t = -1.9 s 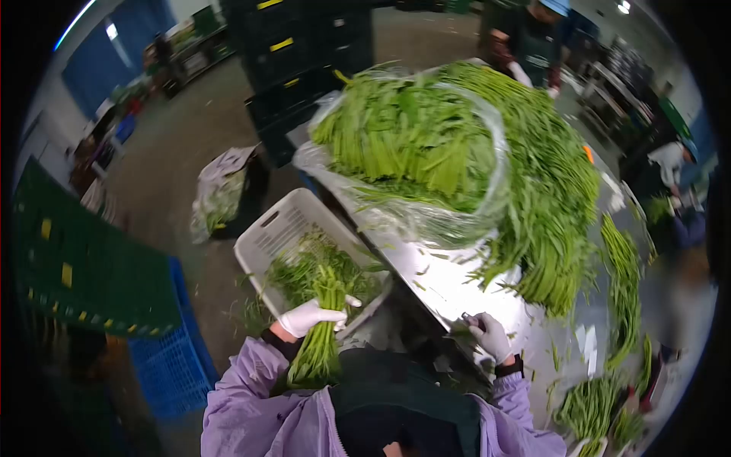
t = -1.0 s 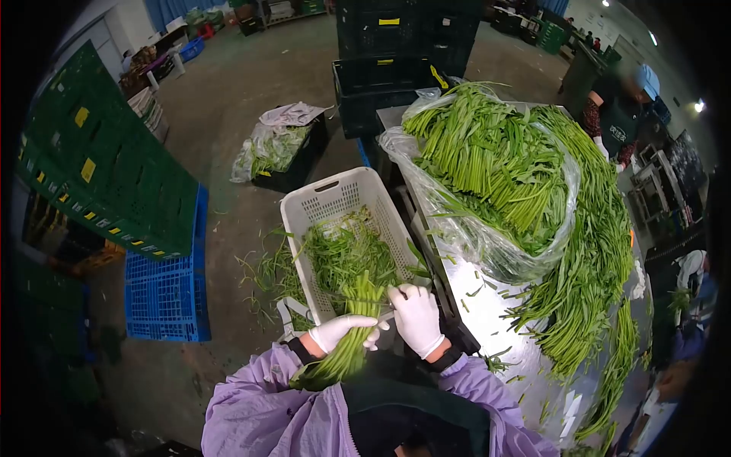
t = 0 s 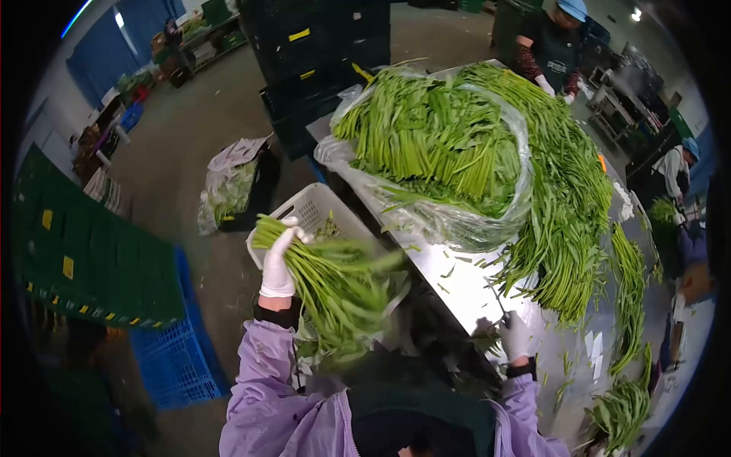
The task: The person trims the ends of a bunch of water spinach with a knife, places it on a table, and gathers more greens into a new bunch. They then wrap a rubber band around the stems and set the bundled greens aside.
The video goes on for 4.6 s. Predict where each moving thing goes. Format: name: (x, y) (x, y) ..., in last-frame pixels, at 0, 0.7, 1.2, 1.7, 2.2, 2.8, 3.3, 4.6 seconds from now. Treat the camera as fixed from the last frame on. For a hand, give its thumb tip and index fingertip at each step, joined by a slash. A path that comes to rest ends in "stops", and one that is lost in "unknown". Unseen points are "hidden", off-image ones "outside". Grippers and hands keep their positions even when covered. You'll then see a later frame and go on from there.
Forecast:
bunch of water spinach: (331, 286) (476, 299) (532, 290) (532, 296) (570, 305) (555, 299) (526, 288) (518, 300)
dark-handled knife: (503, 311) (534, 324) (551, 331) stops
left hand: (291, 232)/(293, 222) (432, 246)/(442, 223) (536, 236)/(535, 217) (554, 222)/(546, 205) (577, 273)/(579, 254) (555, 233)/(547, 202) (556, 228)/(552, 207) (533, 239)/(545, 220)
right hand: (499, 322)/(505, 318) (558, 321)/(562, 304) (528, 322)/(560, 261) (516, 341)/(496, 297) (515, 330)/(572, 286) (578, 354)/(582, 310) (482, 359)/(476, 305) (480, 346)/(496, 298)

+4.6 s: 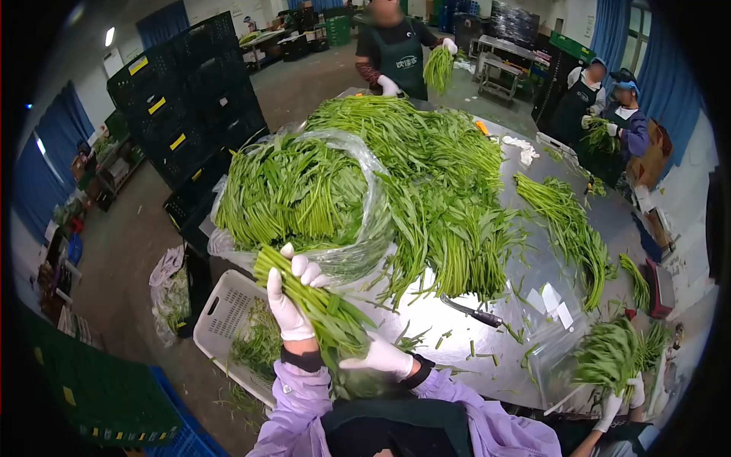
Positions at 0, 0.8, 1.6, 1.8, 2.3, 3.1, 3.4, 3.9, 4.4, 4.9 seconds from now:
bunch of water spinach: (329, 318) (338, 321) (382, 287) (384, 286) (366, 308) (354, 323) (356, 335) (363, 346) (370, 347) (360, 352)
left hand: (271, 270)/(285, 249) (280, 282)/(284, 264) (401, 374)/(408, 367) (409, 374)/(419, 363) (371, 313)/(394, 304) (363, 365)/(368, 350) (358, 380)/(367, 364) (349, 389)/(360, 376) (358, 392)/(367, 380) (358, 393)/(365, 383)
right hand: (341, 365)/(338, 319) (350, 353)/(348, 335) (412, 265)/(405, 260) (410, 268)/(402, 259) (398, 349)/(393, 307) (407, 331)/(413, 311) (403, 342)/(407, 325) (413, 351)/(416, 348) (426, 334)/(423, 329) (434, 325)/(430, 322)

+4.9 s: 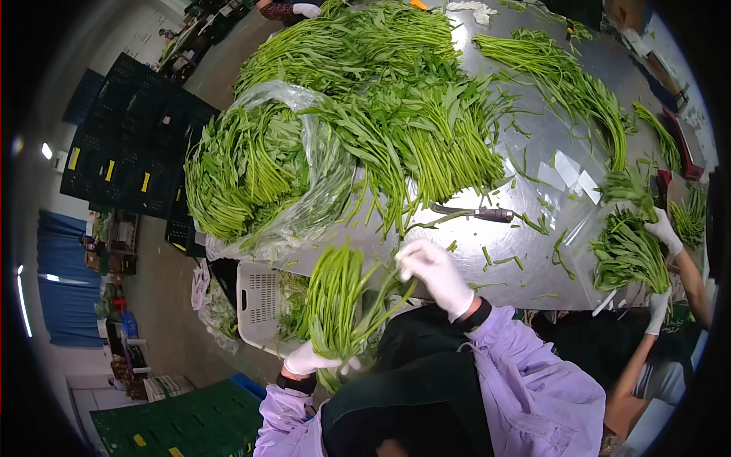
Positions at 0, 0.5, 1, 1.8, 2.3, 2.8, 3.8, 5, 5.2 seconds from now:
bunch of water spinach: (336, 314) (352, 321) (358, 328) (348, 322) (348, 331) (367, 338) (370, 343) (365, 325) (365, 315)
left hand: (342, 363)/(356, 344) (349, 373)/(361, 352) (341, 373)/(345, 349) (328, 358)/(327, 341) (340, 355)/(336, 339) (339, 362)/(338, 348) (347, 373)/(353, 354) (348, 354)/(358, 336) (346, 359)/(357, 336)
right hand: (407, 259)/(402, 256) (373, 318)/(365, 306) (410, 267)/(410, 246) (427, 269)/(431, 259) (353, 345)/(352, 328) (419, 262)/(414, 264) (373, 335)/(372, 322) (411, 301)/(417, 302) (422, 250)/(420, 254)

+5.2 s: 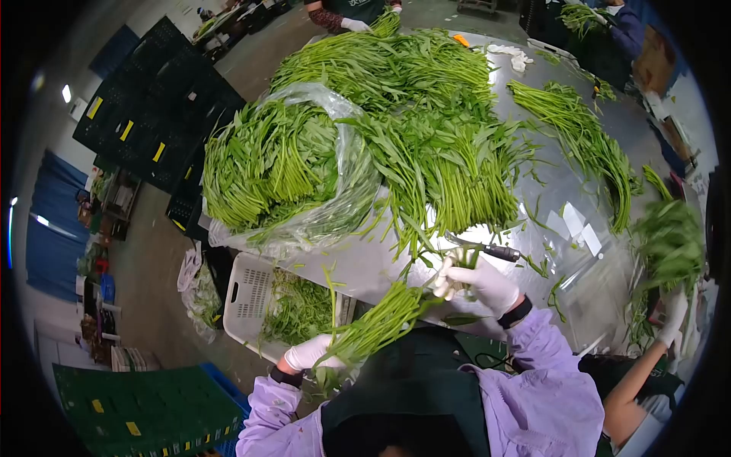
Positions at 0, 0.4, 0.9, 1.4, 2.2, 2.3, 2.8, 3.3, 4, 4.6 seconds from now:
bunch of water spinach: (372, 327) (370, 338) (368, 323) (374, 330) (353, 321) (353, 322) (362, 322) (350, 315) (374, 312) (418, 311)
left hand: (347, 366)/(360, 346) (353, 368)/(365, 346) (359, 369)/(367, 352) (362, 360)/(366, 341) (342, 366)/(350, 343) (343, 367)/(351, 342) (348, 370)/(353, 339) (344, 359)/(352, 338) (367, 354)/(376, 337) (400, 352)/(407, 331)
right hand: (446, 272)/(443, 276) (401, 314)/(390, 308) (405, 303)/(404, 293) (389, 312)/(390, 309) (454, 261)/(451, 269) (428, 275)/(426, 276) (399, 304)/(405, 284) (440, 274)/(434, 275) (425, 306)/(423, 300) (471, 291)/(469, 292)

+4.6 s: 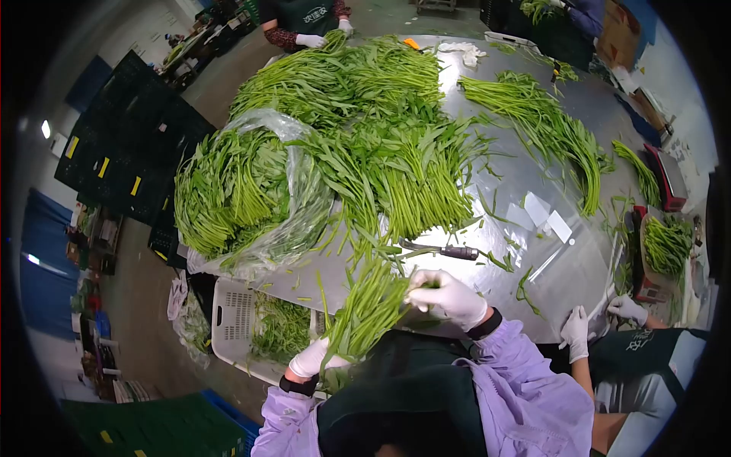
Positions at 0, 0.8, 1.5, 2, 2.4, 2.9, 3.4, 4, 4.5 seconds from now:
bunch of water spinach: (363, 320) (359, 296) (330, 305) (312, 307) (321, 301) (337, 292) (357, 289) (373, 291) (369, 302)
left hand: (354, 359)/(360, 339) (349, 331)/(348, 302) (311, 352)/(322, 332) (309, 340)/(322, 319) (297, 339)/(313, 317) (326, 334)/(338, 313) (343, 337)/(352, 308) (355, 344)/(361, 320) (345, 353)/(357, 320)
right hand: (411, 297)/(409, 298) (438, 221)/(421, 213) (350, 226)/(361, 221) (307, 290)/(318, 284) (395, 221)/(401, 220) (355, 276)/(370, 262) (409, 247)/(418, 241) (407, 274)/(409, 262) (414, 295)/(414, 288)

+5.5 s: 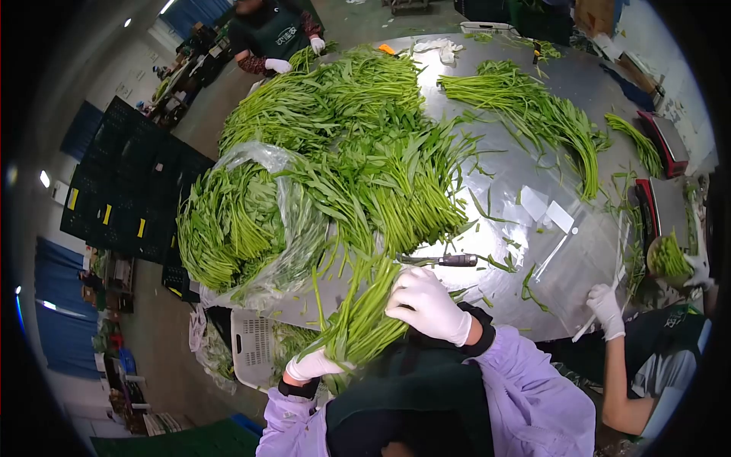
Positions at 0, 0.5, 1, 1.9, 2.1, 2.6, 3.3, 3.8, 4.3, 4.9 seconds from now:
bunch of water spinach: (361, 322) (359, 313) (358, 306) (352, 311) (360, 311) (380, 307) (388, 323) (394, 315) (358, 289) (331, 270)
left hand: (350, 373)/(359, 337) (349, 364)/(357, 338) (347, 358)/(355, 335) (340, 363)/(353, 338) (344, 363)/(357, 337) (374, 359)/(383, 336) (360, 346)/(364, 307) (374, 324)/(367, 320) (412, 314)/(422, 271) (351, 278)/(359, 266)
right hand: (389, 316)/(396, 309) (383, 313)/(389, 300) (417, 266)/(426, 260) (432, 262)/(437, 252) (410, 291)/(413, 288) (414, 332)/(398, 294) (422, 267)/(404, 249) (421, 261)/(408, 244) (411, 237)/(405, 236) (436, 251)/(400, 250)

